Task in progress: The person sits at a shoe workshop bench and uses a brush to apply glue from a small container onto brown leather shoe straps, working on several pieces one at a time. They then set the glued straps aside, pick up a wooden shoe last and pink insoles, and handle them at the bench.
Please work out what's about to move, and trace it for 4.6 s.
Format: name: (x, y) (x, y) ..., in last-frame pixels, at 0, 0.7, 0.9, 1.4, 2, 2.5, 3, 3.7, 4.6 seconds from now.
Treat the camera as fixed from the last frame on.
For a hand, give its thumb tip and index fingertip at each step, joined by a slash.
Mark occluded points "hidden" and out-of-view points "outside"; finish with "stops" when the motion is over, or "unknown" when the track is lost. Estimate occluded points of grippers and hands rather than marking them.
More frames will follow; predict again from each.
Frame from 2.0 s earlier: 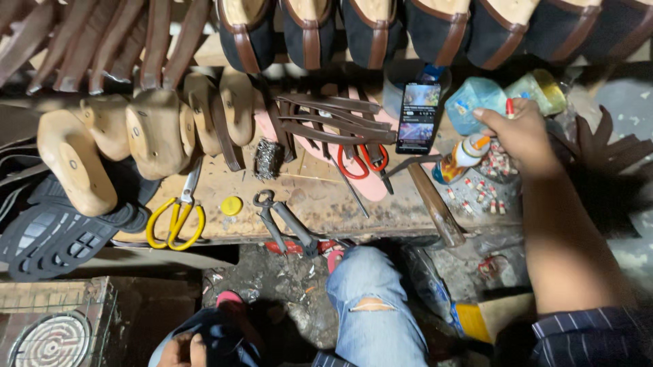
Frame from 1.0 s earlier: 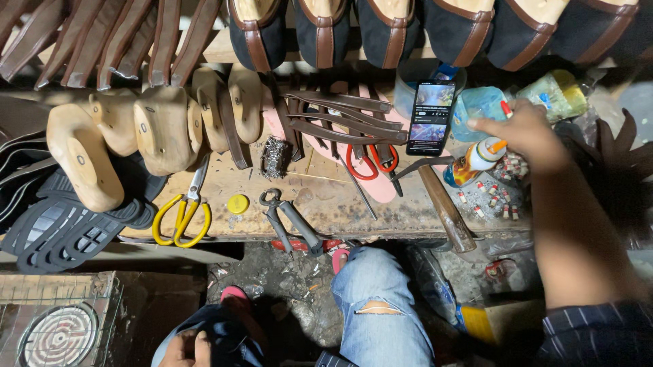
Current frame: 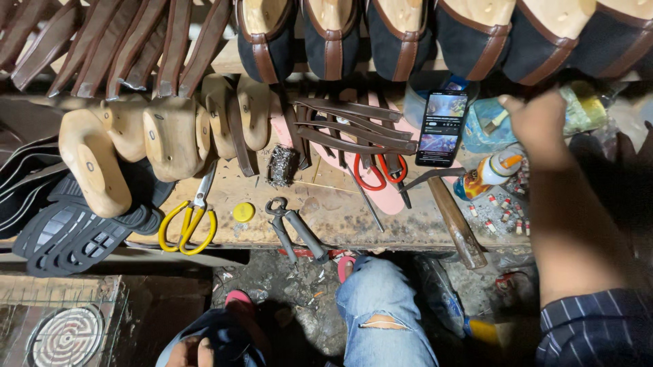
wooden shoe last: (94, 163) (94, 163) (94, 163) (94, 163) (94, 163) (84, 155) (185, 253) outside (293, 358)
left hand: (208, 315)/(199, 313) (184, 365)/outside outside outside (73, 272)/outside (85, 179)/(7, 167) unknown
right hand: (490, 86)/(527, 73) (468, 253)/(481, 235) (352, 333)/(353, 307) outside/(257, 345) (264, 349)/(277, 322) (316, 316)/(328, 296) (406, 359)/(413, 326) outside outside

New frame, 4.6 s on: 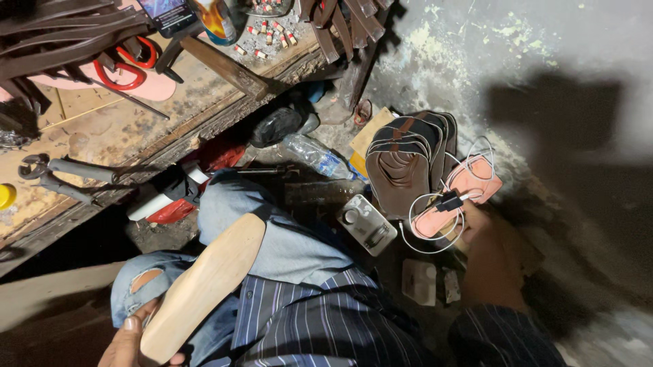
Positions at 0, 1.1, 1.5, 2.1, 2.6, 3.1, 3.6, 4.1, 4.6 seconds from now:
wooden shoe last: (202, 285) (214, 284) (216, 281) (210, 282) (180, 310) (190, 291) (190, 283) (169, 287) (158, 287)
stack of pink insoles: (457, 197) (496, 193) (505, 174) (310, 173) (74, 140) (78, 134) (78, 134) (78, 134) (76, 127)
left hand: (131, 314)/(157, 307) (161, 317)/(153, 305) (173, 320)/(152, 295) (185, 347)/(144, 300) outside/(90, 353) (162, 352)/(110, 322) (167, 351)/(122, 305) (147, 349)/(90, 318) (136, 346)/(77, 315)
right hand: (451, 185)/(448, 191) (507, 192)/(538, 178) (506, 197)/(530, 166) (317, 190)/(308, 162) (52, 140)/(58, 142) (107, 98)/(111, 100) (260, 162)/(257, 161) (136, 181)/(118, 135) (110, 179)/(89, 145)

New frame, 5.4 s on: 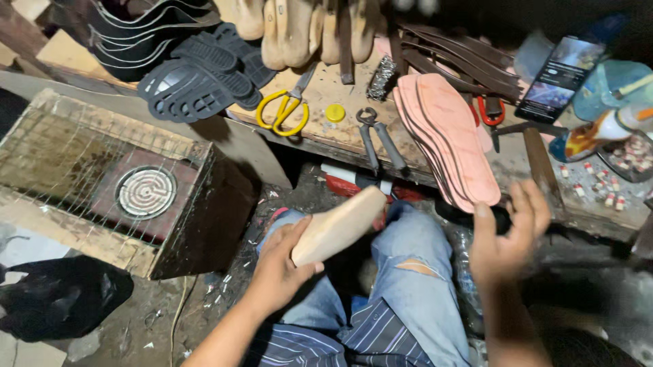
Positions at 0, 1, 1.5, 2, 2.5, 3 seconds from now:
wooden shoe last: (338, 226) (247, 13) (250, 38) (250, 46) stops
stack of pink insoles: (447, 141) (447, 141) (452, 148) (364, 244) (359, 253) (363, 253)
thin metal awl: (456, 139) (456, 139) (456, 139) (456, 139) (456, 139) (419, 119)
left hand: (317, 269)/(307, 217) (260, 38)/(221, 8) (273, 99)/(233, 68) (326, 221)/(323, 194) (309, 233)/(314, 220) (312, 234)/(319, 221)
right hand: (477, 208)/(508, 188) (501, 205)/(495, 199) (484, 197)/(476, 176) (412, 293)/(425, 235) (441, 186)/(452, 161) (428, 151)/(426, 132)

